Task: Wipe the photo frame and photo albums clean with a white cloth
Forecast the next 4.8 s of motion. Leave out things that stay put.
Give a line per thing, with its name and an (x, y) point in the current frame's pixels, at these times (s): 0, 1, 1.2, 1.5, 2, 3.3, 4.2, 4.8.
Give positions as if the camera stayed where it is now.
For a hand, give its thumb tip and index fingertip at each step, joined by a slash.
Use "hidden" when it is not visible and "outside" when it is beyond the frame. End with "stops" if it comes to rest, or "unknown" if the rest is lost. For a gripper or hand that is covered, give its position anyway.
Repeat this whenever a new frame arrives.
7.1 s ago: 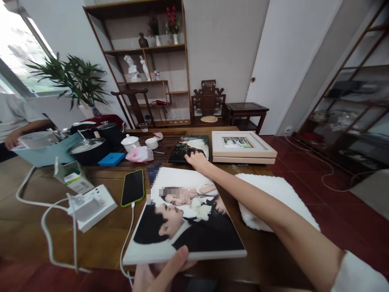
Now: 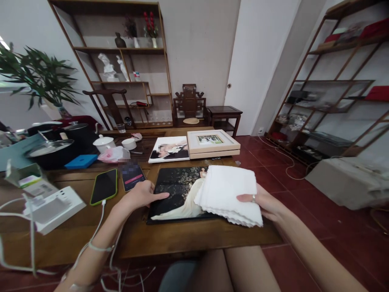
white cloth: (230, 193) (223, 184) (225, 185) (226, 186) (227, 187) (226, 189) (222, 198) (228, 176)
right hand: (238, 199)/(232, 182) (230, 190)/(229, 170) (229, 191)/(230, 168) (233, 191)/(233, 174) (234, 194)/(234, 175) (233, 197)/(231, 182) (232, 205)/(228, 183) (233, 194)/(216, 188)

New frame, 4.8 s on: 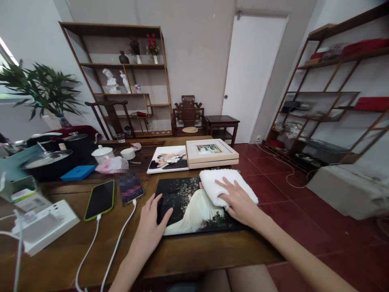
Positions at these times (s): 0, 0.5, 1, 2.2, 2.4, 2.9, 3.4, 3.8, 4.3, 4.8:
white cloth: (227, 187) (232, 203) (224, 184) (224, 186) (235, 215) (222, 184) (239, 229) (222, 184) (238, 223) (225, 194)
left hand: (168, 208)/(162, 196) (168, 213)/(165, 200) (169, 217)/(169, 201) (163, 215)/(167, 200) (163, 215)/(167, 200) (165, 216)/(168, 200) (166, 216)/(169, 200) (166, 216)/(167, 201) (164, 215)/(168, 200) unknown
right hand: (234, 206)/(216, 200) (234, 230)/(222, 225) (225, 202)/(215, 201) (223, 203)/(212, 200) (239, 247)/(222, 242) (218, 200)/(209, 195) (251, 269)/(230, 265) (218, 200)/(210, 196) (247, 259)/(227, 252) (223, 214)/(212, 209)

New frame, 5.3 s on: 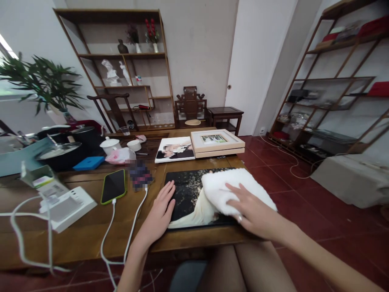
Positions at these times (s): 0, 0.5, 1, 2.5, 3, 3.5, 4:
white cloth: (236, 191) (229, 205) (215, 173) (212, 187) (214, 224) (191, 172) (226, 169)
right hand: (240, 216)/(224, 210) (228, 236)/(211, 228) (207, 190)/(199, 184) (204, 207)/(195, 200) (202, 264)/(191, 251) (177, 182)/(176, 182) (217, 177)/(214, 177)

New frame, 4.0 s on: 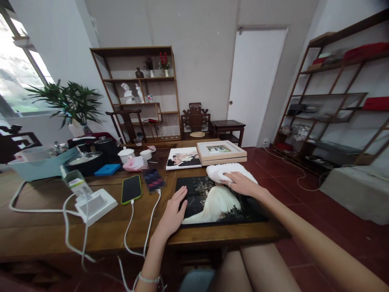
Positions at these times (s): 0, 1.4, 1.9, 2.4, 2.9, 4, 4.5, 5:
white cloth: (230, 174) (252, 208) (240, 183) (238, 191) (241, 207) (231, 194) (218, 200) (243, 191)
right hand: (223, 181)/(220, 182) (248, 230)/(236, 226) (234, 199)/(229, 196) (231, 206)/(222, 202) (236, 230)/(222, 224) (229, 215)/(218, 209) (216, 223)/(204, 217) (231, 203)/(223, 199)

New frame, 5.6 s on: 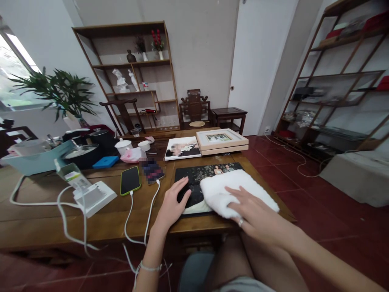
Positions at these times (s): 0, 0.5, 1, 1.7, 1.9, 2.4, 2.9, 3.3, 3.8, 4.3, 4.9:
white cloth: (236, 193) (194, 168) (235, 164) (241, 178) (233, 161) (252, 198) (235, 163) (251, 198) (231, 166) (238, 204) (226, 169)
right hand: (236, 215)/(223, 211) (187, 177)/(183, 176) (228, 170)/(225, 171) (238, 195)/(231, 193) (225, 170)/(221, 170) (255, 225)/(243, 224) (227, 170)/(222, 171) (253, 223)/(243, 223) (222, 176)/(218, 175) (241, 233)/(227, 232) (218, 182)/(213, 180)

